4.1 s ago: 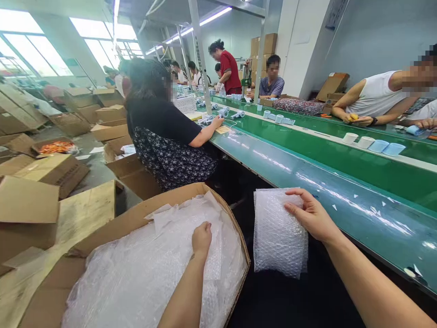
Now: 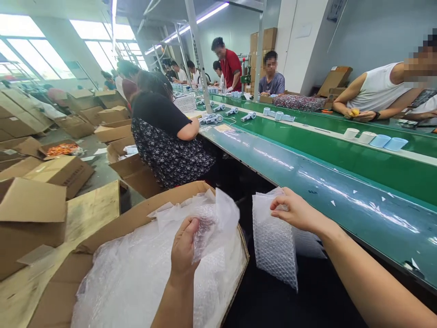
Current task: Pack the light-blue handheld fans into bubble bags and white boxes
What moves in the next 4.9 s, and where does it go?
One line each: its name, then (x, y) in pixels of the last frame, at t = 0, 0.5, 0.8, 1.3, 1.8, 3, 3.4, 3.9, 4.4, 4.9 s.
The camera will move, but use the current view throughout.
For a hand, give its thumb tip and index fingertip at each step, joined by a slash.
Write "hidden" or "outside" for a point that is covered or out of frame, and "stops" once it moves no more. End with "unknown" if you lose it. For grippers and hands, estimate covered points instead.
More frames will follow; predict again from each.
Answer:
stack of bubble bags: (277, 235) (270, 230) (268, 233) (269, 228) (268, 237) (271, 228) (296, 233) (272, 268) (281, 247) (279, 242)
left hand: (198, 220)/(203, 221) (261, 226)/(253, 237) (241, 242)/(248, 207) (245, 220)/(233, 204) (253, 220)/(242, 210) (219, 198)/(214, 197) (207, 206)/(207, 200) (256, 247)/(257, 240) (206, 206)/(205, 202) (213, 204)/(213, 202)
right hand: (271, 213)/(272, 213) (271, 216)/(270, 209) (264, 217)/(267, 213) (270, 208)/(273, 209) (274, 214)/(280, 214) (278, 198)/(278, 198) (297, 213)/(289, 183) (283, 274)/(266, 257) (295, 233)/(287, 222) (293, 236)/(274, 218)

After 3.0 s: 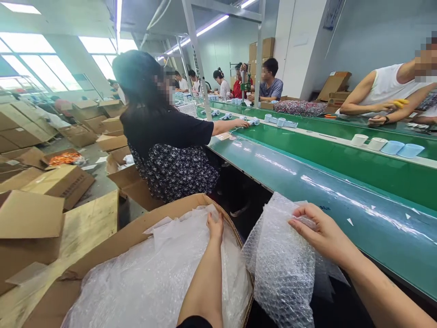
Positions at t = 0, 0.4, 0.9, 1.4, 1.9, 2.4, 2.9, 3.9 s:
stack of bubble bags: (283, 260) (319, 275) outside (299, 290) (297, 284) (293, 299) (304, 270) (313, 295)
left hand: (222, 213)/(216, 212) (208, 229)/(208, 220) (272, 307)/(271, 288) (208, 224)/(206, 218) (215, 224)/(215, 221) (226, 286)/(241, 272) unknown
right hand: (290, 221)/(290, 221) (318, 247)/(304, 207) outside/(285, 317) (317, 274)/(303, 254) (315, 278)/(288, 248) (310, 277)/(295, 247) (321, 259)/(313, 241) (335, 273)/(313, 249)

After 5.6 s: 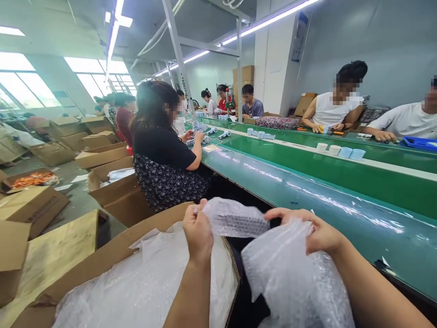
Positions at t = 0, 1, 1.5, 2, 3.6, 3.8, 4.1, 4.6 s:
stack of bubble bags: (294, 273) (310, 263) (315, 233) (300, 206) (309, 198) stops
white fan box: hidden hidden (433, 185) (433, 185) (358, 181) (352, 187) (352, 187) hidden
left hand: (204, 202)/(202, 207) (282, 210)/(278, 203) (316, 192)/(300, 183) (315, 188)/(291, 169) (246, 181)/(241, 181) (212, 264)/(202, 254) (200, 278)/(199, 264) (196, 322)/(200, 294)
right hand: (305, 253)/(284, 231) (343, 235)/(322, 210) (350, 203)/(334, 188) (329, 177)/(327, 170) (355, 189)/(357, 158) (342, 172)/(346, 142) (245, 258)/(231, 237) (203, 240)/(204, 237)

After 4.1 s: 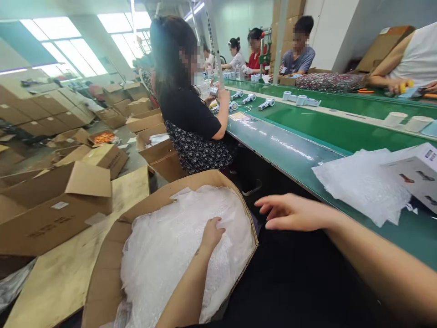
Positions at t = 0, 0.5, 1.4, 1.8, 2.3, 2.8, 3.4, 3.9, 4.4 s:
stack of bubble bags: hidden (223, 216) (202, 239) (223, 246) (226, 258) (238, 223) (229, 240) (232, 228) (246, 216)
left hand: (222, 230)/(222, 220) (218, 259)/(222, 242) (180, 239)/(179, 236) (178, 250)/(179, 258) outside (158, 251)/(154, 242) (222, 265)/(224, 267) (216, 255)/(227, 247) (200, 209)/(204, 207)
right hand: (268, 229)/(254, 207) (227, 203)/(227, 201) (208, 227)/(214, 228) (223, 219)/(226, 224) (207, 214)/(211, 217) (233, 187)/(236, 183) (218, 183)/(217, 199) (228, 201)/(232, 198) (250, 194)/(254, 191)

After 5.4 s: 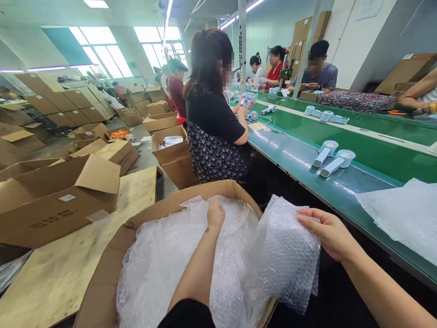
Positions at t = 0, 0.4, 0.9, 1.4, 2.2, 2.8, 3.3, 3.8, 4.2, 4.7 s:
stack of bubble bags: (285, 253) (345, 263) (349, 291) outside hidden outside outside stops
light-blue handheld fan: (337, 162) (337, 162) (337, 162) (337, 162) (337, 162) (337, 162) (337, 162) (339, 157) (385, 177) outside
left hand: (222, 209)/(226, 206) (221, 204)/(225, 208) (348, 296)/(334, 283) (427, 322)/outside outside outside outside (359, 161)/(340, 154) (430, 182)/(414, 195) outside
right hand: (298, 218)/(295, 216) (351, 225)/(343, 219) (339, 213)/(328, 228) outside/(423, 271) unknown

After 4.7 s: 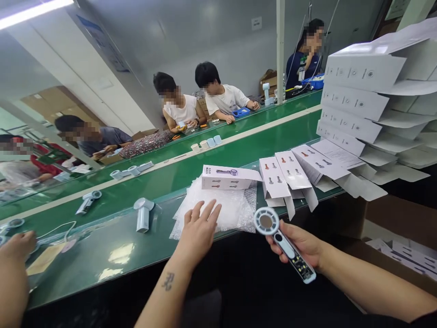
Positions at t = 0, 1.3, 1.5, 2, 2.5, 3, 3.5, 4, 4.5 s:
light-blue handheld fan: (283, 243) (257, 230) (258, 218) (260, 210) (254, 197) (256, 200) (257, 201) (252, 204) (257, 196)
single bubble bag: hidden (239, 188) (232, 191) (232, 184) (227, 182) (231, 180) (225, 181) (220, 185) (216, 180)
left hand: (216, 225)/(220, 216) (235, 204)/(234, 205) (234, 195)/(236, 199) (231, 199)/(236, 190) (224, 192)/(226, 185) (230, 180)/(227, 186) (227, 184)/(224, 189) (222, 194)/(224, 192) (228, 192)/(232, 185)
right hand: (280, 224)/(270, 234) (262, 217)/(248, 204) (259, 204)/(250, 198) (255, 194)/(247, 192) (254, 193)/(252, 183) (255, 194)/(249, 187) (253, 193)/(243, 188) (244, 195)/(243, 186) (247, 187)/(249, 181)

